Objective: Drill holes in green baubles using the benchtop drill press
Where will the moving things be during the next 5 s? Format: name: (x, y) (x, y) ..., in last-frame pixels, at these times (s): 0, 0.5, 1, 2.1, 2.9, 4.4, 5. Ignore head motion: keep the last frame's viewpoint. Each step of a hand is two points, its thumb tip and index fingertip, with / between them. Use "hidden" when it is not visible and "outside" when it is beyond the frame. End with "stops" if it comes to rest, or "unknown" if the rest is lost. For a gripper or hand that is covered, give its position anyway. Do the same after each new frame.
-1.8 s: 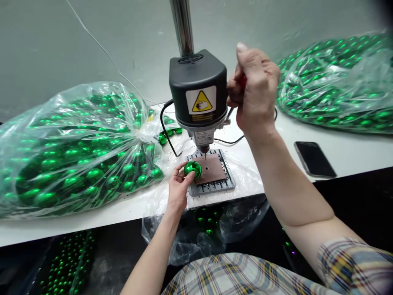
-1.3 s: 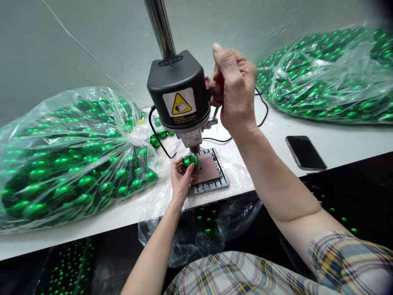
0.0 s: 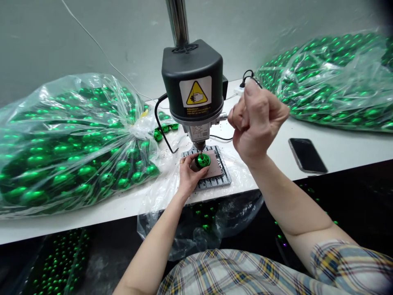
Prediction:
drill press lever with red grip: (233, 117) (231, 126) (233, 110) (235, 88) (237, 89) (230, 119) (230, 119)
shiny green bauble: hidden hidden hidden hidden (190, 158) (203, 161) (203, 162)
right hand: (248, 85)/(248, 126) (238, 137)/(248, 152) (250, 52)/(245, 107) (235, 35)/(242, 84) (249, 16)/(242, 81) (246, 103)/(252, 135) (247, 105)/(249, 136)

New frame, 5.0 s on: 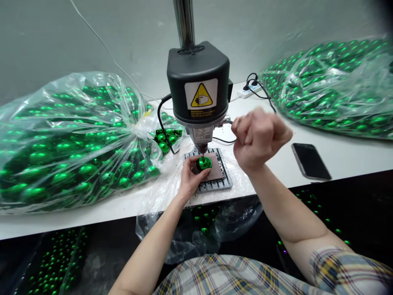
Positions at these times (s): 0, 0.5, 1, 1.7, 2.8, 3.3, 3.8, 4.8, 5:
drill press lever with red grip: (235, 124) (237, 95) (240, 92) (242, 93) (242, 94) (239, 112) (236, 126) (240, 88) (240, 87)
shiny green bauble: (204, 165) (199, 236) hidden hidden hidden hidden hidden hidden hidden
shiny green bauble: hidden hidden hidden (184, 170) (201, 163) (205, 165) (205, 164) (199, 182) (203, 218)
left hand: (210, 168)/(201, 159) (188, 196)/(186, 190) unknown
right hand: (252, 110)/(253, 141) (253, 20)/(247, 83) (248, 23)/(249, 82) (250, 23)/(248, 80) (270, 5)/(252, 79) (253, 50)/(254, 104) (248, 121)/(258, 146) (236, 29)/(243, 71) (238, 38)/(243, 74)

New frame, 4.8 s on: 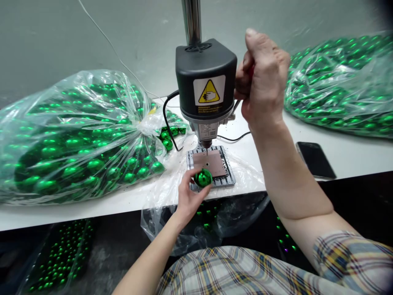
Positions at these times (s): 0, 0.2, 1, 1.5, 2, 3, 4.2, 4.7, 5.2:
drill press lever with red grip: (247, 84) (247, 83) (246, 81) (248, 82) (248, 83) (242, 119) (246, 80) stops
shiny green bauble: (203, 178) (206, 213) hidden hidden hidden hidden hidden hidden hidden
shiny green bauble: hidden hidden (160, 142) (192, 160) (204, 160) (208, 161) (209, 213) hidden hidden
left hand: (211, 186)/(204, 173) (211, 226)/(214, 212) (161, 136)/(161, 135) (195, 159)/(188, 153) (209, 164)/(200, 154) (213, 167)/(205, 155) (214, 217)/(214, 199) (171, 144)/(172, 138) (161, 151)/(161, 145)
right hand: (245, 24)/(250, 66) (246, 33)/(251, 70) (250, 35)/(252, 68) outside/(254, 67) outside/(254, 67) (258, 103)/(262, 134) (249, 10)/(250, 67) outside/(248, 67) (256, 5)/(249, 68)

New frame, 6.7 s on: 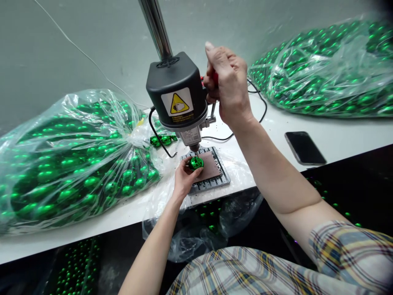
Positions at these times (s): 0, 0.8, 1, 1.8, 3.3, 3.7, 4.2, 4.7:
drill press lever with red grip: (216, 87) (215, 112) (215, 120) (219, 130) (217, 90) (220, 89) stops
shiny green bauble: (196, 164) (201, 164) (201, 164) (202, 163) (194, 169) (180, 187) (175, 193) (177, 195)
left hand: (203, 167)/(193, 157) (207, 169)/(197, 156) (207, 169)/(198, 156) (207, 169)/(198, 156) (200, 174)/(189, 167) (187, 194)/(176, 189) (183, 201)/(174, 199) (185, 202)/(177, 209)
right hand: (209, 17)/(211, 71) (220, 40)/(224, 99) (220, 75)/(229, 120) (228, 139)/(236, 153) (214, 18)/(218, 81) (221, 49)/(218, 81) (222, 51)/(216, 82) (221, 47)/(217, 81)

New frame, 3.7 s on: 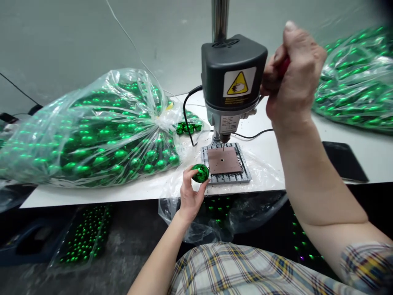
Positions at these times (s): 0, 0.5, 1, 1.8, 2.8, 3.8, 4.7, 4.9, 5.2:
shiny green bauble: (200, 173) (197, 177) (198, 178) (203, 185) (202, 174) (207, 180) hidden hidden hidden
shiny green bauble: hidden hidden hidden hidden hidden hidden hidden (185, 126) (177, 145)
left hand: (206, 181)/(197, 174) (203, 185)/(196, 181) (205, 187)/(198, 192) (209, 193)/(201, 188) (208, 180)/(198, 173) (214, 190)/(207, 183) unknown
right hand: (292, 27)/(281, 63) (292, 29)/(279, 63) (294, 25)/(280, 63) (293, 25)/(281, 62) (291, 26)/(282, 64) (294, 22)/(282, 64) (289, 16)/(277, 66) (291, 11)/(279, 67) (291, 10)/(280, 67)

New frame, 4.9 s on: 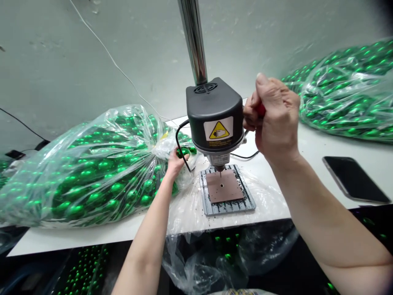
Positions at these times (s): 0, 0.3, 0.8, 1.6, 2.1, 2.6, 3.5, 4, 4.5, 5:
drill press lever with red grip: (257, 113) (257, 115) (259, 116) (260, 118) (261, 134) (254, 150) (257, 112) stops
shiny green bauble: (182, 152) (174, 175) (210, 178) (223, 181) (222, 182) (223, 181) (219, 187) hidden hidden hidden
left hand: (186, 155)/(180, 150) (168, 172)/(173, 171) (213, 180)/(203, 173) (228, 187)/(220, 175) (230, 187)/(219, 175) (230, 188)/(220, 174) (227, 192)/(215, 180) (185, 180)/(188, 175) unknown
right hand: (257, 72)/(259, 109) (257, 71)/(260, 109) (266, 63)/(260, 106) (286, 60)/(262, 106) (269, 86)/(272, 127) (268, 146)/(281, 168) (252, 63)/(259, 103) (245, 72)/(258, 103) (257, 59)/(255, 102) (251, 65)/(258, 99)

